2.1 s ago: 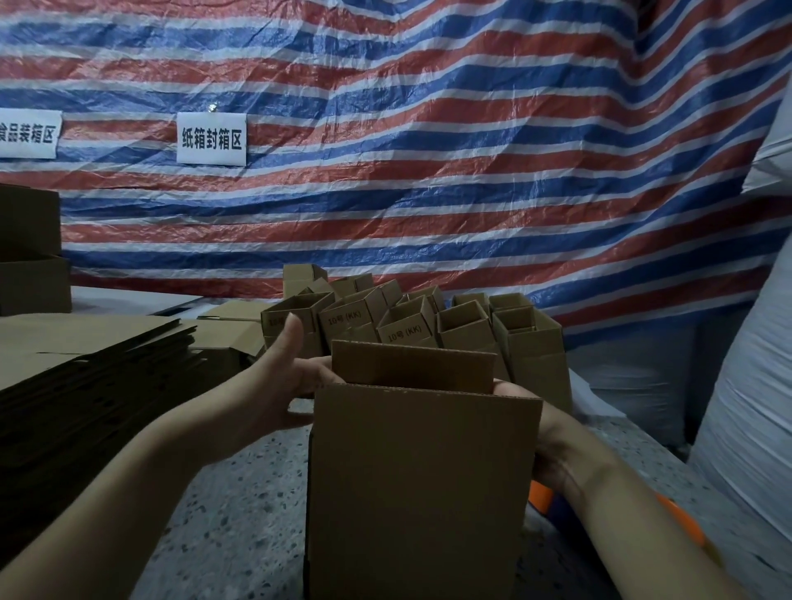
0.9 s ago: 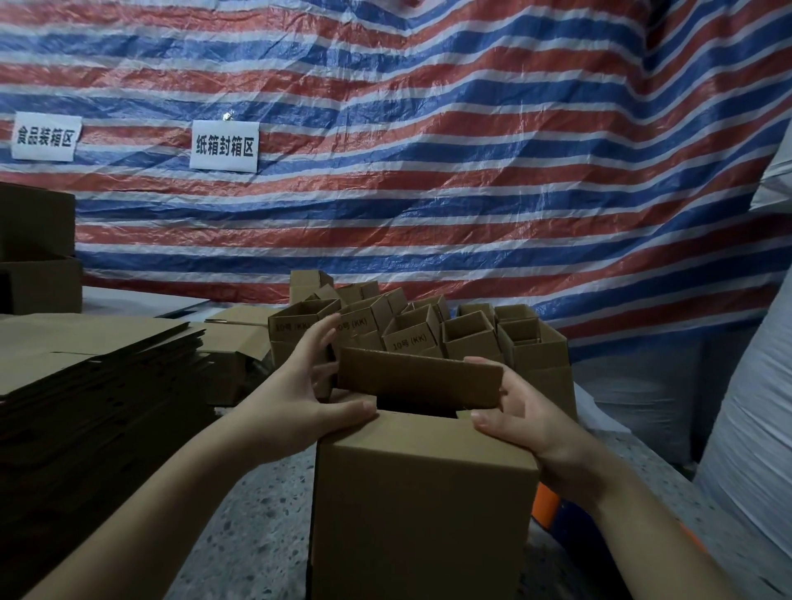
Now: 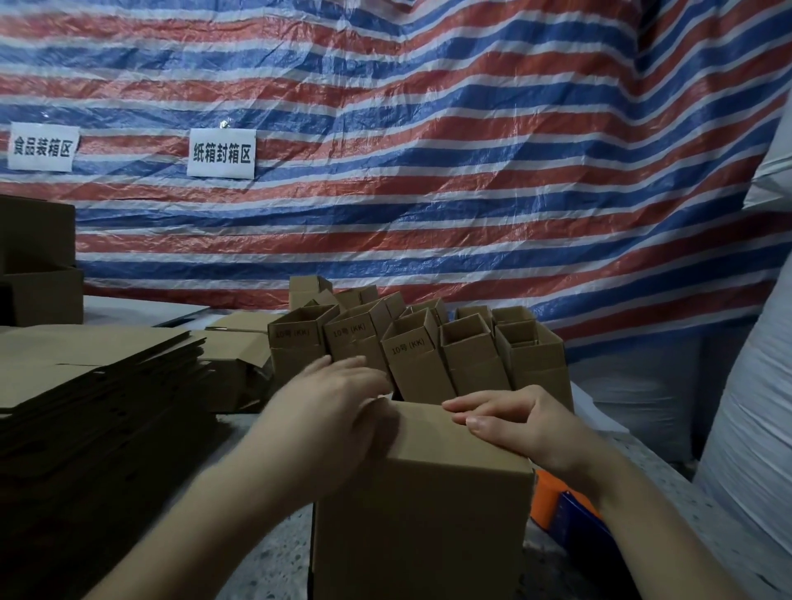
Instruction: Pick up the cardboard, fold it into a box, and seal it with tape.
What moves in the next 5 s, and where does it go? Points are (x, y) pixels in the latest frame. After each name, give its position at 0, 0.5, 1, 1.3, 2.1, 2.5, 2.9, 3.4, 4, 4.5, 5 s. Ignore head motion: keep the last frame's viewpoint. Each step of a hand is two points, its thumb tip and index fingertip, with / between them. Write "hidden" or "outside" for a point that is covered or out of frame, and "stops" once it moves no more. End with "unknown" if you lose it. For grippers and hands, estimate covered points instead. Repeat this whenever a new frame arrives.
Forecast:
small brown cardboard box: (418, 505) (424, 509) (416, 524) (410, 524) (411, 518) (411, 518) (411, 520) (413, 520) (419, 505) stops
orange and blue tape dispenser: (582, 526) (582, 526) (582, 526) (582, 526) (582, 526) (616, 546) (610, 534) (544, 340) (467, 353) (489, 350) (475, 354)
left hand: (392, 396)/(410, 379) (477, 491)/(457, 399) (471, 482)/(451, 398) (459, 480)/(452, 397) (460, 478)/(441, 403) (460, 479)/(444, 399) (462, 482)/(442, 399) (470, 487)/(441, 400) (384, 306)/(402, 341) (404, 296)/(413, 311) (375, 342)/(392, 350)
right hand: (466, 421)/(445, 422) (463, 414)/(444, 410) (451, 431)/(445, 392) (444, 420)/(441, 389) (546, 423)/(561, 437) (568, 530)/(610, 535) (576, 524)/(617, 547) (551, 275)/(506, 314) (480, 305)/(473, 339) (477, 304)/(469, 338) (448, 304)/(455, 338)

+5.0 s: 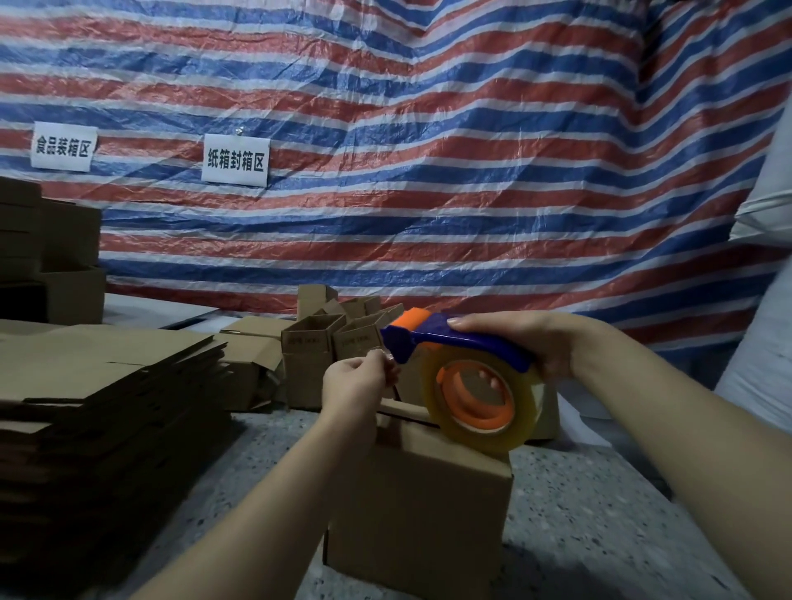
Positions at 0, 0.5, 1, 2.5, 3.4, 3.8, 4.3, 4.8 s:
orange and blue tape dispenser: (470, 377) (516, 394) (472, 378) (432, 386) (441, 382) (450, 384) (495, 392) (552, 406)
left hand: (383, 355)/(398, 363) (369, 357)/(388, 369) (340, 351)/(352, 355) (344, 408)/(342, 437) (365, 407)/(383, 388) (361, 405)/(376, 384) (398, 416)/(397, 378) (420, 443)/(404, 396)
right hand: (450, 327)/(454, 355) (500, 342)/(503, 368) (451, 337)/(463, 358) (408, 350)/(433, 364) (406, 351)/(433, 361) (434, 353)/(454, 362) (440, 364)/(460, 370) (501, 367)/(522, 380)

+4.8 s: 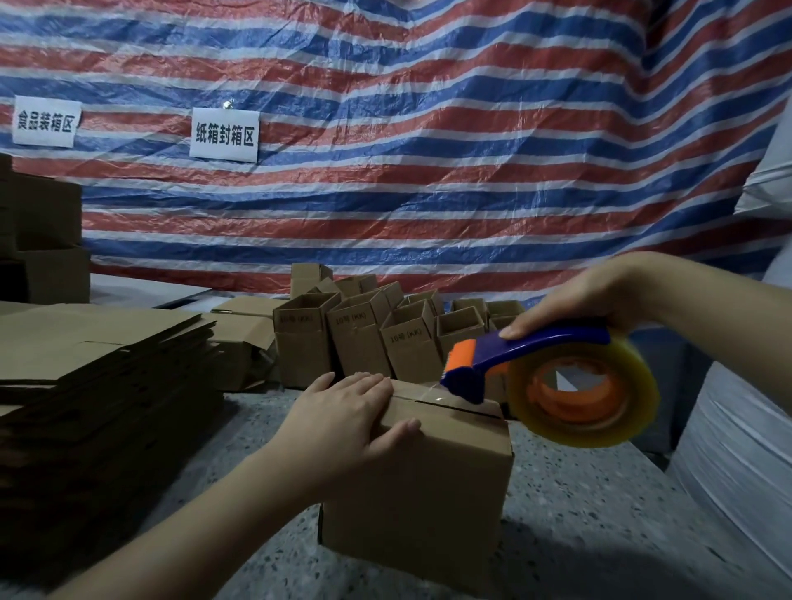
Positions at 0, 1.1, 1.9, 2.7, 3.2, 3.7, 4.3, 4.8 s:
orange and blue tape dispenser: (563, 381) (561, 416) (603, 440) (652, 458) (651, 468) (641, 461) (609, 484) (567, 503)
left hand: (416, 422)/(400, 375) (487, 456)/(459, 384) (519, 476)/(471, 375) (530, 476)/(508, 395) (531, 478)/(515, 397) (531, 476)/(511, 404) stops
right hand: (501, 342)/(522, 356) (482, 350)/(518, 377) (526, 367)/(565, 409) (581, 379)/(603, 427) (575, 393)/(612, 439) (554, 409)/(607, 437) (579, 454)/(620, 452) (530, 493)/(574, 501)

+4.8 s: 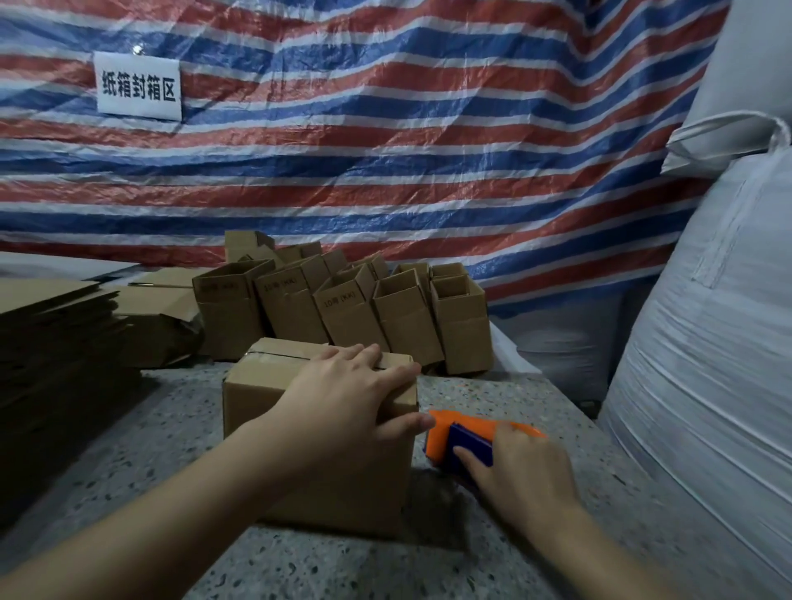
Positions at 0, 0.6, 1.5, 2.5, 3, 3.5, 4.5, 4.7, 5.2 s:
small brown cardboard box: (322, 442) (320, 442) (321, 441) (327, 440) (325, 438) (322, 370) (275, 431) (252, 430) (250, 388)
orange and blue tape dispenser: (483, 448) (501, 452) stops
left hand: (432, 422)/(424, 357) (432, 422)/(423, 360) (427, 424)/(420, 356) (399, 340)/(374, 289) (261, 328)/(248, 383) (254, 302)/(267, 346) (227, 490)/(203, 387) (227, 470)/(213, 402) (254, 412)/(242, 382)
right hand: (450, 442)/(492, 446) (464, 361)/(459, 407) (416, 371)/(388, 391) (438, 363)/(418, 393) (416, 354)/(389, 426) (406, 324)/(401, 317) (338, 423)/(379, 378) (278, 435)/(313, 389) (253, 402)/(283, 368)

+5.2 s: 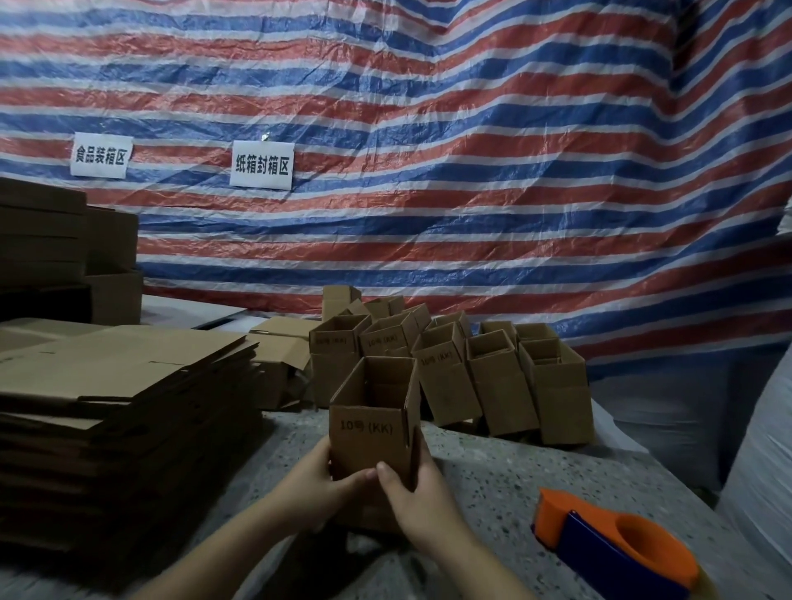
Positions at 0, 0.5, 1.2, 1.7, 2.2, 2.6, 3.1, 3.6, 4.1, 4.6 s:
small brown cardboard box: (375, 443) (375, 384) (380, 362) (384, 368) (388, 356) stops
brown cardboard box blank: (126, 356) (126, 356) (126, 356) (126, 356) (126, 356) (126, 356) (126, 356) (126, 356) (126, 356) (145, 351)
left hand: (379, 467)/(365, 435) (383, 417)/(368, 395) (381, 386)/(370, 368) (383, 394)/(368, 379) (382, 392)/(380, 402) (385, 402)/(380, 394) (386, 379)/(388, 378) (371, 359)/(380, 360) (235, 378)/(242, 376) (159, 395)/(143, 389)
right hand: (377, 457)/(398, 425) (383, 411)/(399, 383) (386, 382)/(396, 365) (388, 392)/(399, 389) (389, 393)/(389, 400) (386, 397)/(396, 393) (402, 367)/(399, 374) (432, 344)/(412, 360) (371, 369)/(346, 394) (268, 301)/(279, 315)

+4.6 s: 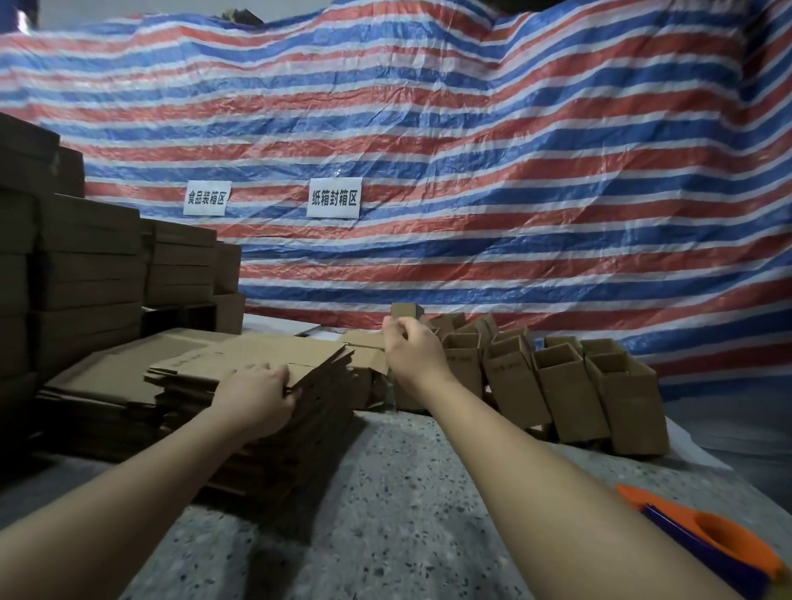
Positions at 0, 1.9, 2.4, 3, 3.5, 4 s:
brown cardboard box blank: (254, 358) (485, 451) (478, 481) (484, 495) (511, 504) (514, 498)
right hand: (387, 312)/(388, 324) (610, 367)/(597, 393) (591, 384)/(577, 407) (589, 390)/(577, 411) (602, 390)/(580, 415) (598, 384)/(569, 403)

